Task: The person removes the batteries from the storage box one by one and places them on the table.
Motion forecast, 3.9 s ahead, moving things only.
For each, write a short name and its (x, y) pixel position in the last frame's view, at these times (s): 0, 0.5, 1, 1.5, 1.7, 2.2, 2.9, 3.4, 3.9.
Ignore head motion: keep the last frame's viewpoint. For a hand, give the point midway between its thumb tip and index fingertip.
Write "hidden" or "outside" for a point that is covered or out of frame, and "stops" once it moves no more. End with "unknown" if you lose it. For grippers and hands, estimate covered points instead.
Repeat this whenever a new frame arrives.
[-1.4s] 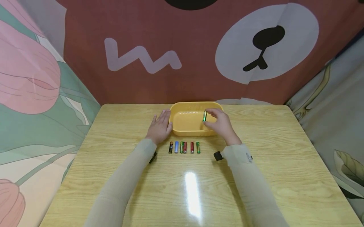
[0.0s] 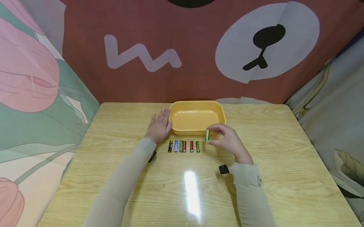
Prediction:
green battery: (208, 135) (206, 141) (204, 145) stops
right hand: (209, 135) (208, 141) (206, 145) stops

